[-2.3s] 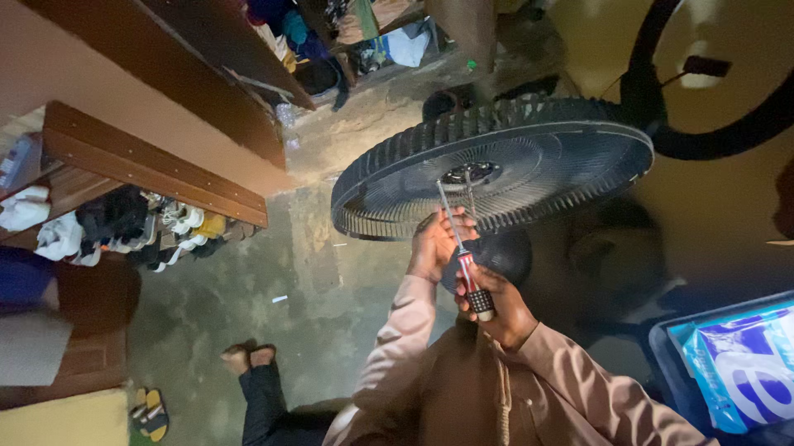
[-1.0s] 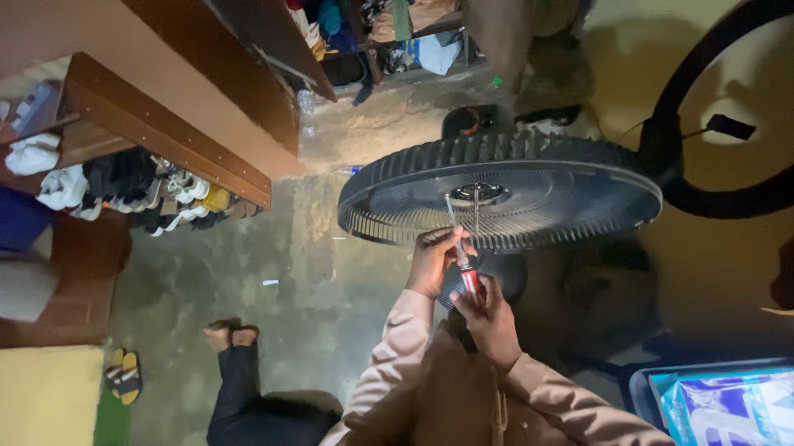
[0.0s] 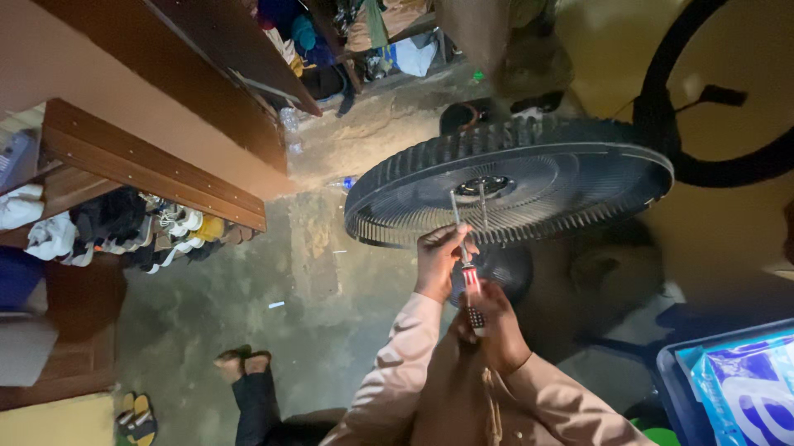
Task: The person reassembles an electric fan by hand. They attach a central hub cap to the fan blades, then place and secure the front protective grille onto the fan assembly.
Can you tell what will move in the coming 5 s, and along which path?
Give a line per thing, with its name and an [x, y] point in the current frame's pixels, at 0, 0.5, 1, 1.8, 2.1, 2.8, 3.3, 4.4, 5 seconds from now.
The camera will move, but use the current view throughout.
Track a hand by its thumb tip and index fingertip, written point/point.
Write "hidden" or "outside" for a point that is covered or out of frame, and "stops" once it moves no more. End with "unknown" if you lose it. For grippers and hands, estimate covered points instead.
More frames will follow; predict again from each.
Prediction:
right hand: [473, 287]/[468, 291] [467, 295]/[461, 292] [459, 295]/[460, 292] [457, 309]/[453, 303] [466, 313]/[450, 294] [452, 320]/[461, 305] [451, 310]/[453, 302] [455, 316]/[469, 301] [468, 314]/[457, 312]

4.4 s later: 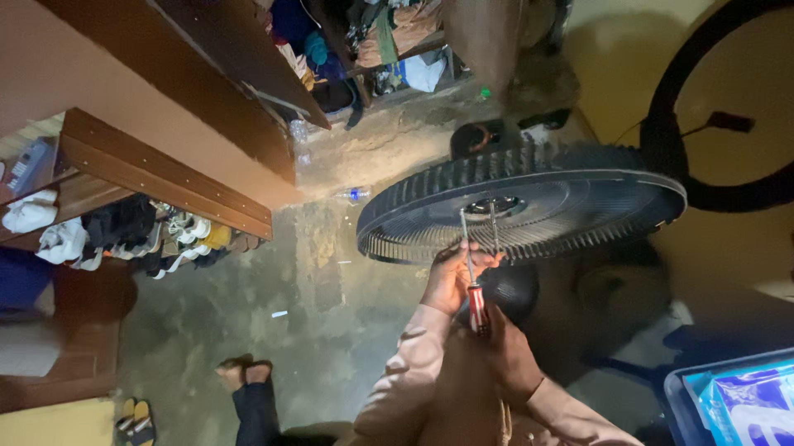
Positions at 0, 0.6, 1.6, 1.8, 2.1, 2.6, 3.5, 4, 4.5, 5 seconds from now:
right hand: [465, 331]/[479, 316] [478, 329]/[467, 327] [474, 326]/[471, 321] [490, 320]/[464, 318] [474, 331]/[470, 317] [476, 325]/[463, 325] [476, 315]/[467, 319] [461, 333]/[459, 325] [464, 326]/[466, 320] [473, 312]/[457, 315]

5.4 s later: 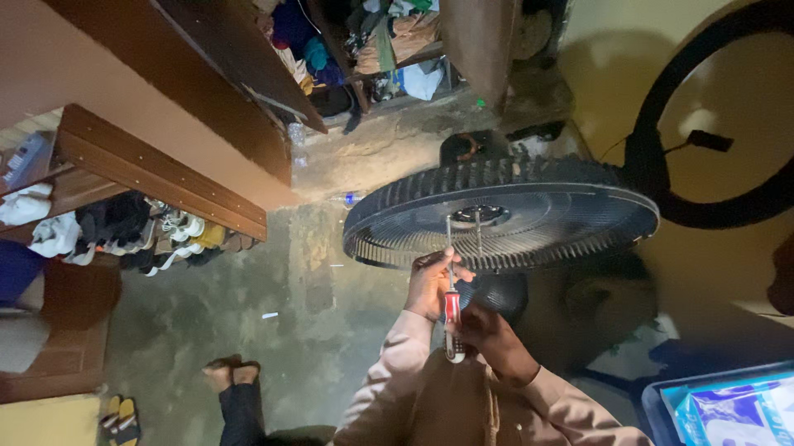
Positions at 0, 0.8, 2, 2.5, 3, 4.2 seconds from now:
left hand: [447, 251]/[456, 259] [450, 251]/[463, 255] [453, 255]/[450, 256] [441, 248]/[453, 256] [450, 249]/[468, 251] [470, 248]/[485, 234]
right hand: [449, 327]/[451, 328] [455, 316]/[449, 310] [440, 328]/[443, 322] [444, 319]/[439, 321] [462, 309]/[446, 324] [468, 311]/[452, 325]

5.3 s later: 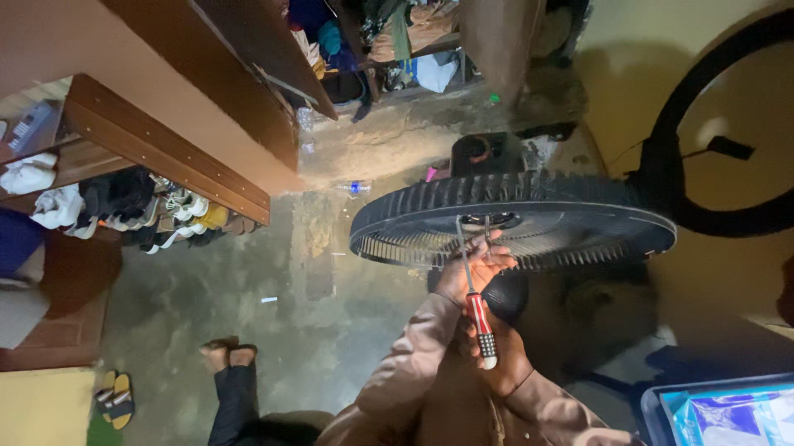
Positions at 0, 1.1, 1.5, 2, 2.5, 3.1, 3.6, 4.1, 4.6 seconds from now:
screwdriver with red, white and black handle: [473, 295] [559, 308] [686, 372] [767, 414] [746, 402] [763, 405] stops
left hand: [479, 246]/[497, 234] [544, 300]/[562, 291] [657, 353]/[673, 348] [694, 381]/[696, 384] [621, 346]/[629, 348] [475, 276]/[484, 269] [461, 258]/[478, 256] [465, 251]/[487, 250] [469, 250]/[496, 252]
right hand: [486, 303]/[466, 311] [540, 335]/[544, 328] [627, 375]/[637, 372] [705, 399]/[735, 407] [684, 386]/[725, 409] [488, 280]/[499, 272] [497, 253]/[491, 257] [503, 250]/[494, 259] [514, 248]/[503, 260]

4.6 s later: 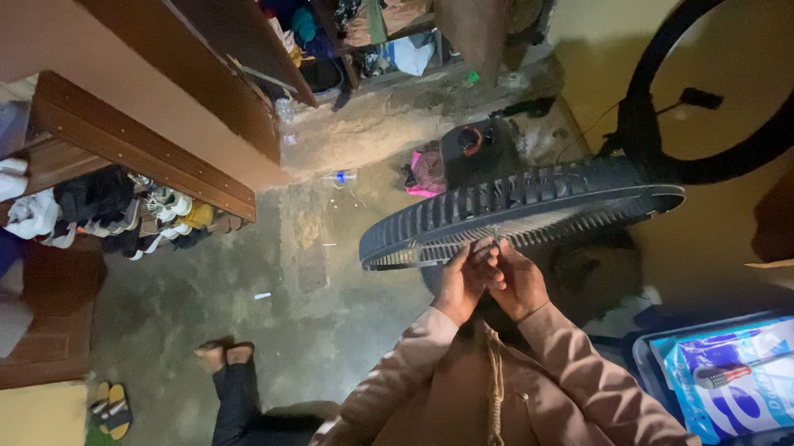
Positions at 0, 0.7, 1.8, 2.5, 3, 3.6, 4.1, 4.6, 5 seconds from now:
left hand: [463, 243]/[490, 243] [458, 242]/[488, 242] [463, 242]/[491, 242] [462, 243]/[486, 246] [463, 241]/[492, 239] [459, 246]/[474, 261] [457, 249]/[474, 269] [455, 251]/[474, 247] [447, 245]/[476, 241]
right hand: [507, 238]/[498, 251] [504, 243]/[496, 254] [496, 246]/[490, 253] [504, 246]/[492, 256] [495, 244]/[500, 251] [497, 243]/[481, 256] [492, 250]/[478, 258] [479, 248]/[485, 254] [495, 242]/[481, 254]

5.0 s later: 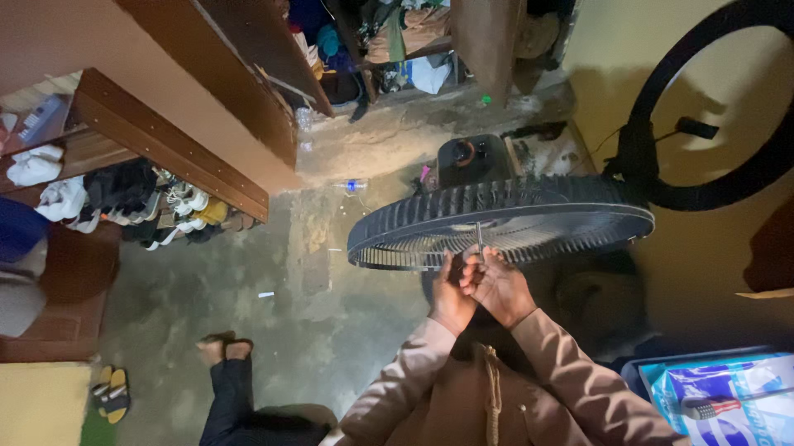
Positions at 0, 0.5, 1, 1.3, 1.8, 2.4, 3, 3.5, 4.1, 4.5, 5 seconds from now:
grey three-blade fan propeller: hidden hidden hidden outside outside outside outside outside [604, 361] [541, 353] [598, 383]
left hand: [445, 251]/[473, 249] [443, 258]/[461, 262] [482, 275]/[497, 284] [568, 307]/[586, 325] [710, 410]/[725, 439] [754, 436]/outside [696, 356]/[719, 367] [617, 348]/[633, 336] [595, 386]/[607, 331] [521, 360]/[532, 314] [574, 373]/[572, 334]
right hand: [490, 251]/[476, 262] [477, 254]/[468, 263] [508, 276]/[504, 284] [599, 344]/[592, 344] outside outside outside outside [601, 346]/[604, 334] [585, 342]/[570, 336] [610, 398]/[595, 349]

